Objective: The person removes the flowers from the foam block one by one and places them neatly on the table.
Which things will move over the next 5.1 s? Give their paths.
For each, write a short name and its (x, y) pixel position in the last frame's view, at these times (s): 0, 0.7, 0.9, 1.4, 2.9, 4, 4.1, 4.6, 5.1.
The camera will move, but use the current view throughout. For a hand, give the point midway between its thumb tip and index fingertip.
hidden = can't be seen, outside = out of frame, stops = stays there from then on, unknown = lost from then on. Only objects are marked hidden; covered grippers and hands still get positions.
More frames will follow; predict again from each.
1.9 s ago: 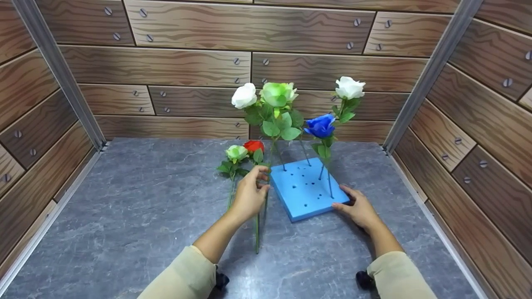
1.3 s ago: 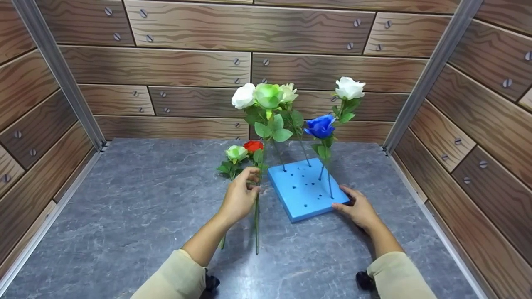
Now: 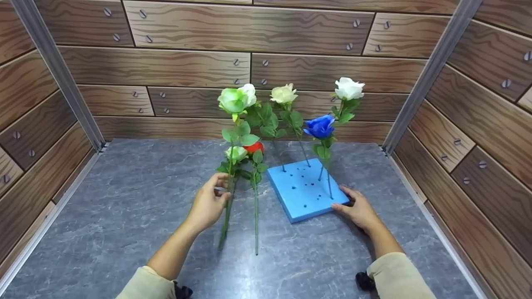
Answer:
light green rose with stem: (232, 150) (212, 158) (212, 160) (205, 167) (203, 185) (201, 186) stops
left hand: (239, 189) (219, 195) (217, 197) (210, 201) (210, 212) (207, 215) (206, 214) (208, 211) (223, 198)

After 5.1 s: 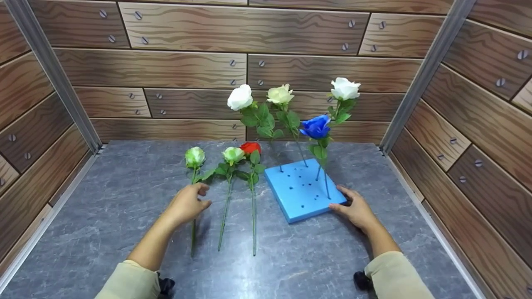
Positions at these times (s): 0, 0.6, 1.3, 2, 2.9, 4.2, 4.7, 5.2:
blue rose with stem: (320, 155) (320, 155) (320, 155) (320, 155) (320, 155) (328, 166) (319, 167) (307, 156)
left hand: (220, 199) (253, 189) (292, 190) (319, 188) (332, 191) (337, 192) (335, 190) (330, 185)

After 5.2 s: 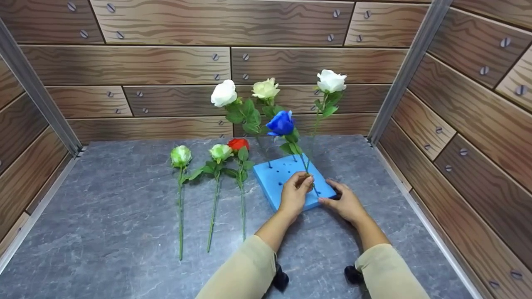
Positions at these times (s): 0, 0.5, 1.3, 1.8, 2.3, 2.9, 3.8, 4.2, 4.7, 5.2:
blue rose with stem: (295, 150) (292, 149) (293, 146) (290, 146) (282, 146) (273, 146) (247, 146) (240, 150) (222, 155) (209, 159)
left hand: (319, 180) (316, 176) (309, 177) (302, 179) (293, 181) (283, 181) (258, 181) (249, 186) (233, 190) (220, 192)

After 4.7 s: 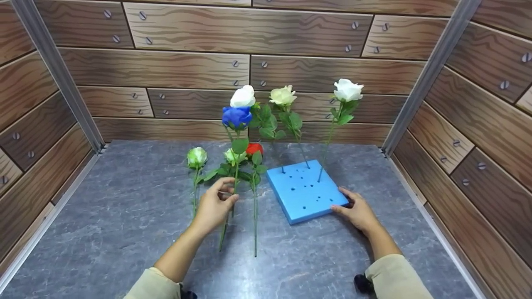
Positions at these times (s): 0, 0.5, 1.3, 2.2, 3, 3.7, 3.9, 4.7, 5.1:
blue rose with stem: (238, 157) (224, 162) (205, 172) (186, 186) (177, 192) (174, 193) (173, 194) (172, 195) (178, 192)
left hand: (247, 192) (234, 194) (216, 203) (197, 215) (185, 220) (179, 220) (178, 220) (174, 220) (177, 211)

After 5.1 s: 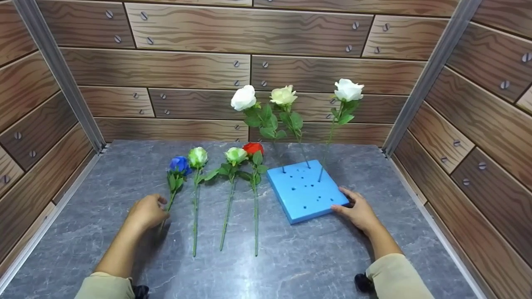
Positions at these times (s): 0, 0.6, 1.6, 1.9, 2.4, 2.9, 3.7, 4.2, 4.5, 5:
white rose with stem: (266, 127) (266, 127) (266, 127) (266, 127) (266, 127) (266, 127) (266, 136) (282, 143) (286, 139) (290, 128)
left hand: (178, 211) (204, 193) (256, 183) (272, 180) (286, 176) (289, 171) (291, 169) (296, 170) (297, 170) (296, 163)

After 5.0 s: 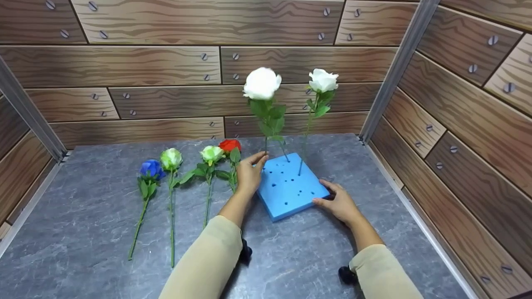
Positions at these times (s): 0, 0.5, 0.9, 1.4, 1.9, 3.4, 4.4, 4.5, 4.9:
white rose with stem: (266, 123) (261, 117) (256, 118) (252, 120) (241, 122) (228, 124) (210, 132) (207, 133) (187, 135)
left hand: (275, 158) (271, 155) (265, 159) (259, 162) (252, 165) (234, 172) (215, 181) (213, 182) (196, 185)

